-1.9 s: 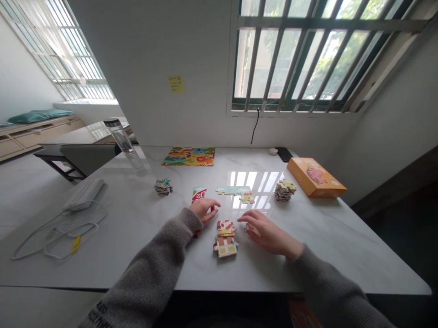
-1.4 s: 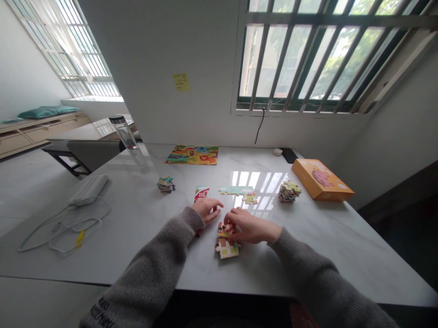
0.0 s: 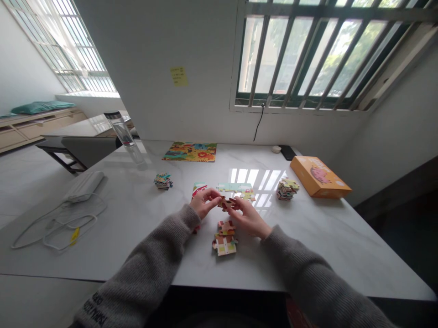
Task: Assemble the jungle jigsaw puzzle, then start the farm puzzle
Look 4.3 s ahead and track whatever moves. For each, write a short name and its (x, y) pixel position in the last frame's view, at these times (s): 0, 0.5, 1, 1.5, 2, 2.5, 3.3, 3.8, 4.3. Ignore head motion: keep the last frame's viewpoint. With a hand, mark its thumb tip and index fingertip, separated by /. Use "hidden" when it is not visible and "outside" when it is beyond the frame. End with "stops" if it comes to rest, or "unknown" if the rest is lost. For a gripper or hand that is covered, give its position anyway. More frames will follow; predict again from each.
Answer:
brown and yellow puzzle piece: (228, 201) (228, 200) (227, 203) (223, 204) (224, 205) (249, 197) (250, 205) stops
left hand: (223, 199)/(221, 199) (224, 201)/(220, 200) (223, 199)/(222, 194) (223, 197)/(220, 197) (223, 198)/(221, 198) (222, 197)/(221, 196) (226, 204)/(229, 204) (246, 210)/(248, 209) (244, 211)/(250, 207)
right hand: (226, 207)/(231, 208) (227, 207)/(230, 209) (229, 204)/(233, 208) (231, 212)/(225, 198) (230, 214)/(224, 200) (259, 204)/(251, 194) (259, 209)/(252, 206) stops

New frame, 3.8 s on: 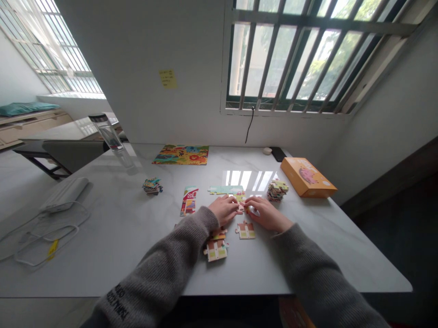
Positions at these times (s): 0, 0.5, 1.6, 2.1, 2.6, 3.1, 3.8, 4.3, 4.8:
brown and peach puzzle piece: (219, 234) (219, 234) (215, 231) (219, 230) (231, 209) (232, 204) stops
left hand: (237, 212)/(239, 211) (235, 213)/(242, 209) (216, 207)/(217, 209) (217, 208)/(218, 208) (228, 204)/(227, 201) (223, 204)/(227, 203) (227, 207)/(231, 199) (227, 207)/(230, 201) (220, 200)/(227, 198)
right hand: (249, 211)/(244, 209) (248, 211)/(245, 209) (231, 235)/(218, 233) (227, 224)/(221, 227) (235, 206)/(236, 209) (240, 201)/(234, 199) (239, 203)/(237, 197) (243, 200)/(240, 194) (236, 207)/(232, 193)

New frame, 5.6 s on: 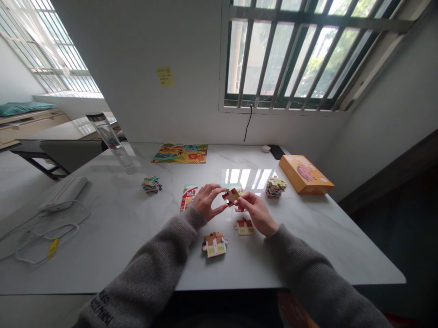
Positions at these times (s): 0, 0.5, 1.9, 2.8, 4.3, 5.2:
fence corner puzzle piece: (245, 227) (245, 227) (245, 227) (245, 229) (245, 239) (247, 231)
brown and peach puzzle piece: (232, 196) (233, 198) (244, 217) stops
left hand: (226, 202)/(226, 191) (227, 207)/(229, 198) (235, 214)/(242, 211) (244, 224)/(242, 216) (242, 223)/(242, 217) (240, 221)/(243, 215)
right hand: (237, 198)/(240, 202) (242, 200)/(239, 192) (248, 222)/(247, 220) (254, 236)/(250, 231) (262, 243)/(253, 243) (261, 238)/(246, 234)

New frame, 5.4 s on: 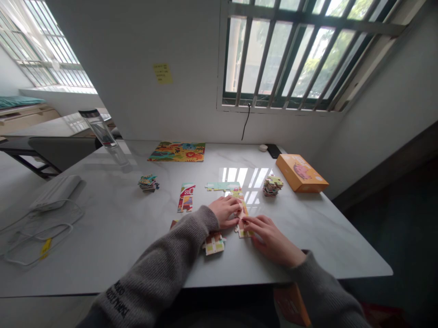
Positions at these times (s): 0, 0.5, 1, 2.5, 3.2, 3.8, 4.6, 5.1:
fence and grass puzzle piece: (214, 244) (214, 244) (214, 244) (218, 209) (248, 197) stops
white fence edge puzzle piece: hidden hidden hidden (209, 209) (212, 202) (218, 205) (209, 200) (204, 197)
mint green puzzle piece: hidden hidden hidden (214, 242) (214, 242) (214, 242) (212, 242) (212, 208)
small stack of puzzle pieces: (214, 252) (214, 252) (214, 252) (214, 252) (214, 252) (214, 252) (209, 249) (210, 213)
left hand: (239, 221)/(241, 214) (239, 222)/(241, 214) (207, 195)/(210, 192) (210, 215)/(212, 205) (211, 209)/(208, 204) (217, 213)/(216, 206) (209, 206)/(209, 199) (205, 203)/(204, 196)
right hand: (258, 237)/(244, 233) (251, 235)/(241, 231) (253, 233)/(245, 219) (217, 218)/(217, 206) (248, 200)/(251, 197) (223, 202)/(220, 192) (215, 251)/(209, 232) (213, 216)/(212, 206)

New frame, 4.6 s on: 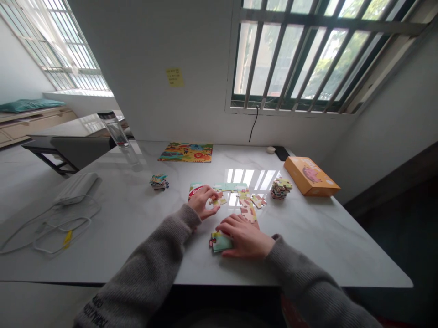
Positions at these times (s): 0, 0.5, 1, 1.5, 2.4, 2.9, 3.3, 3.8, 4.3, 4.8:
fence and grass puzzle piece: (259, 200) (259, 200) (259, 200) (259, 200) (259, 200) (258, 199) (266, 196) (235, 216) (225, 223) (222, 231)
white fence edge puzzle piece: (218, 200) (213, 197) (238, 227) (238, 233) stops
mint green puzzle piece: (222, 241) (221, 208) (222, 203) stops
small stack of puzzle pieces: (220, 247) (220, 212) (225, 207) stops
left hand: (217, 206)/(218, 199) (214, 202)/(213, 196) (233, 234)/(235, 225) (237, 241)/(238, 232) (233, 228)/(238, 223) (228, 218)/(232, 218) (228, 217)/(233, 216) (233, 222)/(233, 213) (225, 229)/(225, 219) (221, 234)/(224, 227)
right hand: (224, 250)/(218, 231) (221, 216)/(220, 206) (243, 205)/(237, 198) (251, 234)/(243, 230) (260, 221)/(254, 214) (258, 204)/(259, 194) (262, 194)/(261, 191) (233, 208)/(231, 201) (246, 211)/(239, 208) (242, 232)/(234, 230)

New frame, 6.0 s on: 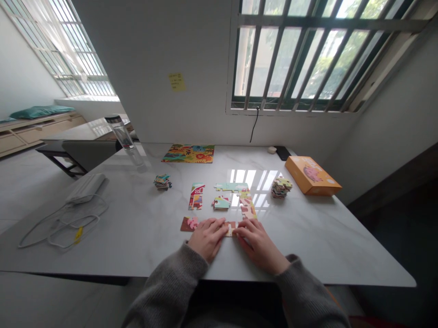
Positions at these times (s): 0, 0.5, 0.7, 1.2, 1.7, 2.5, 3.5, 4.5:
mint green puzzle piece: (222, 203) (222, 203) (223, 204) (223, 203) (225, 204) (228, 204) (224, 194) (230, 193)
left hand: (221, 237)/(230, 228) (216, 215)/(221, 209) (215, 208)/(219, 203) (216, 207)/(219, 202) (218, 210)/(221, 202) (220, 209)/(225, 201) (216, 205)/(220, 197) (219, 212)/(222, 202)
right hand: (241, 236)/(234, 236) (241, 236)/(234, 236) (241, 236)/(234, 236) (241, 236)/(235, 235) (236, 218)/(229, 212) (229, 199)/(232, 199) (228, 199)/(231, 204) (236, 200)/(233, 191)

